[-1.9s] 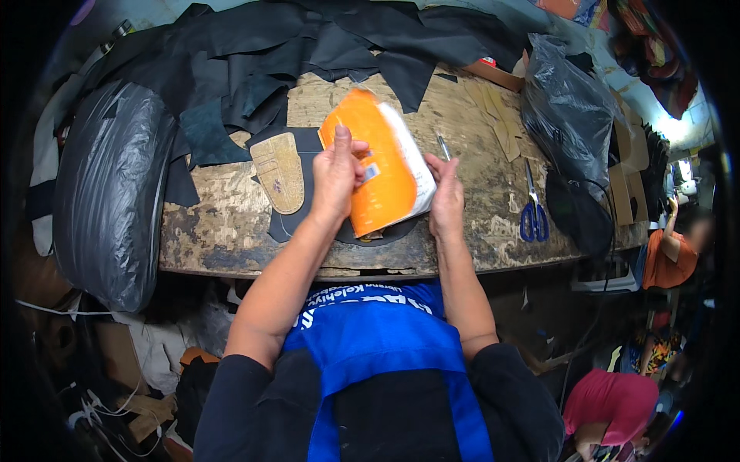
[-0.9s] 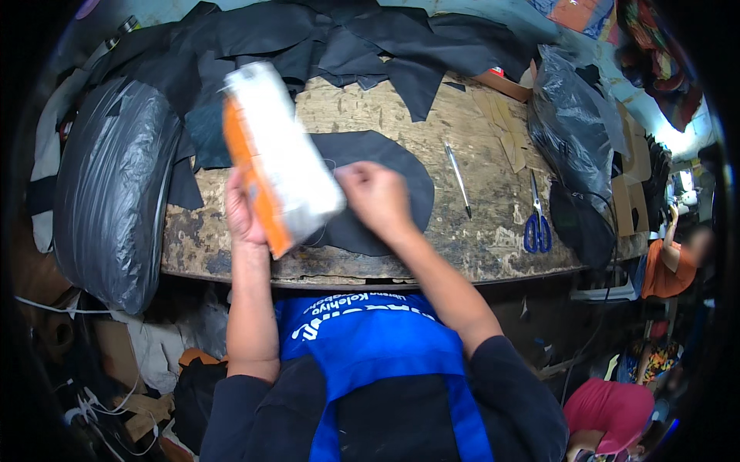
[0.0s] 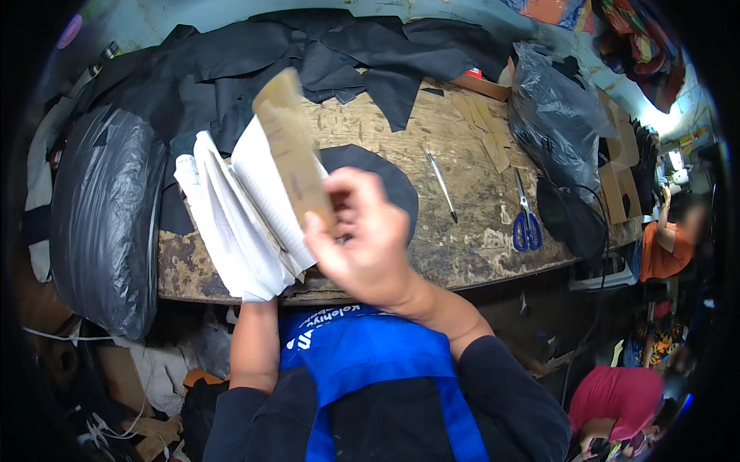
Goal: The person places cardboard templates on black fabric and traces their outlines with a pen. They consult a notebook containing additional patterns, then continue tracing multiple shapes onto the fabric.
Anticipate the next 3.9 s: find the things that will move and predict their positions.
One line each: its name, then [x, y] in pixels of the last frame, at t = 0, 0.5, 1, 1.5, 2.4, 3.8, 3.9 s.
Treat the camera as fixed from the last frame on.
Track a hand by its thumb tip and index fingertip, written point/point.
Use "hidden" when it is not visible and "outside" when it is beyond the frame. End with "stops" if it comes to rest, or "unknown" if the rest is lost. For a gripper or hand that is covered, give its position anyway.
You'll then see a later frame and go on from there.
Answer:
orange notebook: [243, 214] [261, 193] [242, 229] [229, 225] stops
rounded black fabric piece: [364, 173] [364, 173] [364, 173] [364, 173] [332, 199] [324, 204] [324, 204]
clear pen: [441, 185] [441, 185] [441, 185] [441, 185] [331, 178] [304, 174] [304, 174]
tongue-shaped cardboard template: [294, 148] [400, 121] [447, 113] [472, 110] [425, 153] [464, 133] [464, 133]
left hand: [232, 213]/[256, 187] [224, 206]/[247, 187] [233, 219]/[219, 206] [373, 260]/[370, 212] [356, 250]/[352, 203] [328, 223]/[317, 216] [328, 223]/[317, 216]
right hand: [315, 218]/[328, 183] [352, 204]/[361, 187] [447, 146]/[470, 128] [458, 119]/[488, 113] [437, 173]/[451, 163] [444, 152]/[463, 159] [429, 163]/[449, 170]

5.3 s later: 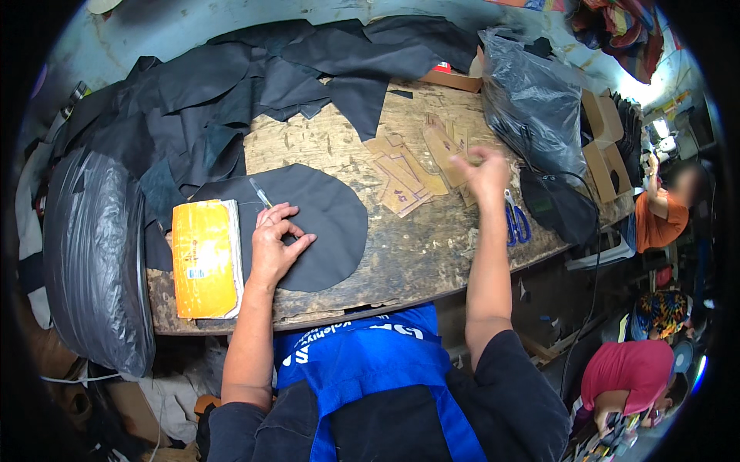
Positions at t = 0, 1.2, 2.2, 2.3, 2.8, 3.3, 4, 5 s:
rounded black fabric piece: [303, 224] [303, 224] [303, 224] [303, 224] [303, 224] [303, 224] [317, 226] [341, 220]
clear pen: [267, 201] [267, 203] [258, 199] [258, 199] [268, 202] [256, 207] [395, 197] [358, 244]
tongue-shaped cardboard template: [437, 134] [437, 134] [438, 138] [438, 139] [448, 139] [300, 223] [343, 211] [321, 237]
curved cardboard template: [425, 177] [425, 177] [450, 145] [453, 146] [467, 152] [478, 157] stops
angular cardboard template: [402, 194] [459, 178] [463, 187] stops
left hand: [310, 238]/[297, 235] [282, 228]/[285, 214] [256, 219]/[252, 203] [254, 218]/[252, 202] [264, 227]/[268, 211] [267, 238]/[247, 217] [311, 268]/[298, 251] [327, 272]/[306, 238]
right hand: [451, 160]/[471, 156] [447, 160]/[458, 156] [444, 143]/[457, 126] [429, 146]/[437, 124] [440, 116]/[443, 111] [311, 243]/[295, 208] [397, 195]/[398, 182] [347, 255]/[354, 240]

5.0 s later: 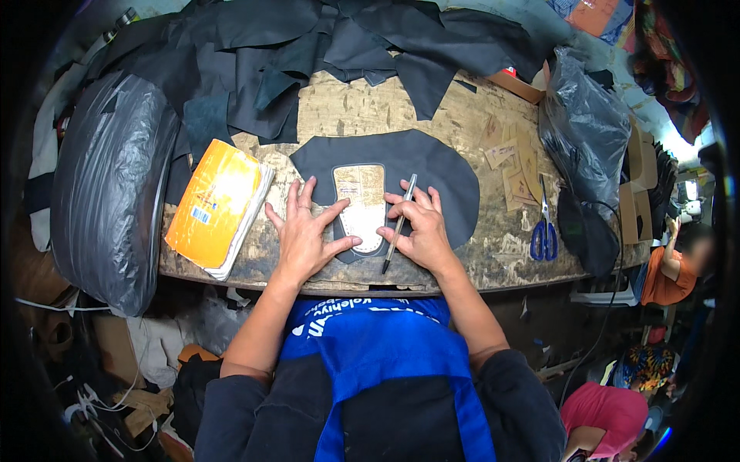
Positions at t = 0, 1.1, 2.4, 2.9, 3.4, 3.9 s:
clear pen: [400, 222] [404, 222] [401, 221] [416, 220] [375, 193] [342, 190]
left hand: [357, 244]/[344, 205] [357, 243]/[344, 204] [359, 240]/[360, 206] [370, 242]/[377, 209] [390, 258]/[390, 234] [391, 261]/[392, 242]
right hand: [383, 231]/[393, 217] [381, 232]/[391, 214] [401, 229]/[388, 213] [411, 240]/[420, 220] [352, 219]/[356, 213] [342, 227]/[348, 218]

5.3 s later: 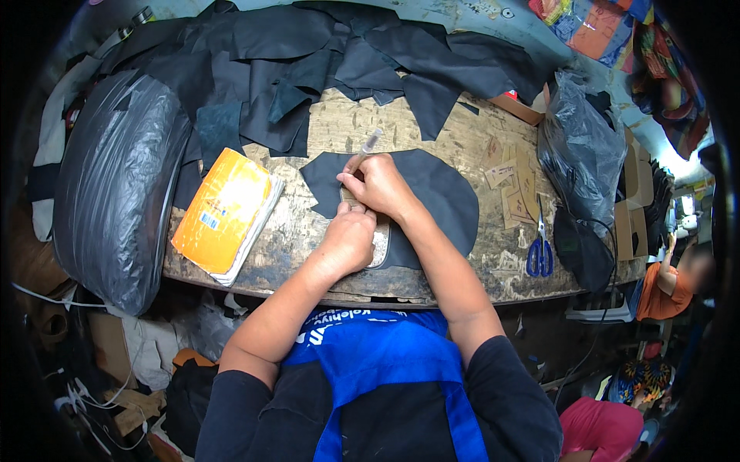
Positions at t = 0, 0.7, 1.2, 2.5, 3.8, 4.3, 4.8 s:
clear pen: [362, 157] [410, 199] [378, 282] [416, 220] [422, 170] [421, 173] [443, 255]
tongue-shaped cardboard template: [370, 229] [368, 223] [368, 224] [368, 223] [408, 228] stops
left hand: [367, 249]/[366, 218] [365, 244]/[371, 203] [366, 245]/[371, 204] [369, 242]/[372, 206] [396, 250]/[395, 239] stops
right hand: [342, 177]/[347, 176] [390, 199]/[393, 200] [380, 264]/[385, 263] [386, 205]/[389, 188] [389, 165]/[391, 173] [390, 167]/[394, 176] [415, 257]/[429, 226]

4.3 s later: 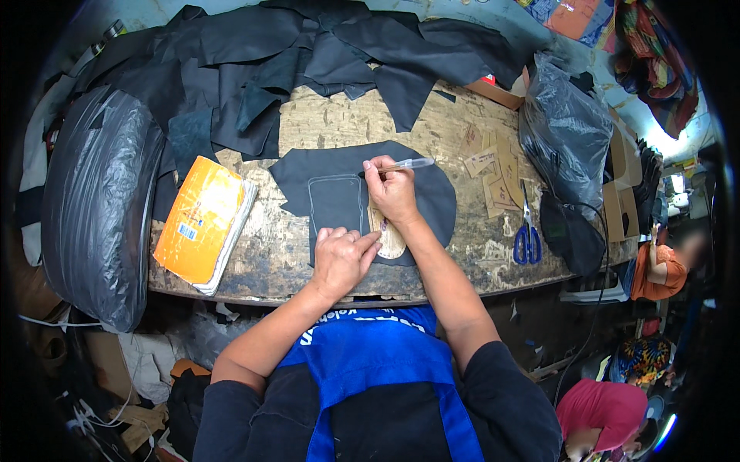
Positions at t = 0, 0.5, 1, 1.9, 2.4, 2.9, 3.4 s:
clear pen: [397, 166] [425, 249] [424, 244] [389, 203] [387, 147] [420, 153] [436, 216]
tongue-shaped cardboard template: [387, 224] [386, 218] [386, 213] [387, 205] [387, 211] stops
left hand: [377, 246]/[377, 237] [374, 248]/[374, 239] [389, 269]/[405, 240] [396, 267]/[404, 249] [387, 237]/[394, 219] [390, 237]/[397, 205] [382, 231]/[398, 202]
right hand: [365, 163]/[370, 171] [397, 253]/[409, 220] [400, 247]/[408, 216] [370, 228]/[377, 226] [367, 169]/[373, 171] [394, 162]/[400, 165] [415, 209]/[418, 210]

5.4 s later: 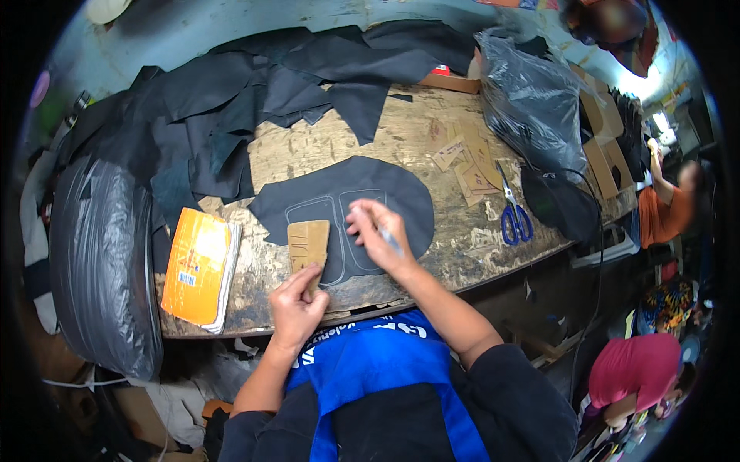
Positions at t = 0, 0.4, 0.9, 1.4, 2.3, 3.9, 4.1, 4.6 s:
rounded black fabric piece: [345, 219] [345, 219] [344, 219] [344, 219] [343, 219] [343, 244] stops
clear pen: [385, 236] [455, 243] [499, 193] [479, 177] [421, 169] [364, 211] [362, 207] [381, 195]
tongue-shaped cardboard template: [308, 252] [400, 231] [482, 229] stops
narrow cardboard strip template: [449, 152] [449, 152] [449, 152] [452, 148] [371, 123] [305, 214] stops
left hand: [318, 291]/[318, 268] [328, 269]/[313, 253] [299, 249]/[266, 224] [303, 251]/[269, 221] [284, 218]/[256, 198] [349, 251]/[329, 218] [358, 248]/[332, 213] [352, 249]/[325, 215]
right hand: [347, 216]/[349, 207] [414, 228]/[425, 201] [494, 182]/[501, 168] [475, 159]/[472, 145] [401, 139]/[400, 132] [345, 201]/[345, 187] [343, 196]/[344, 183] [352, 170]/[349, 159]

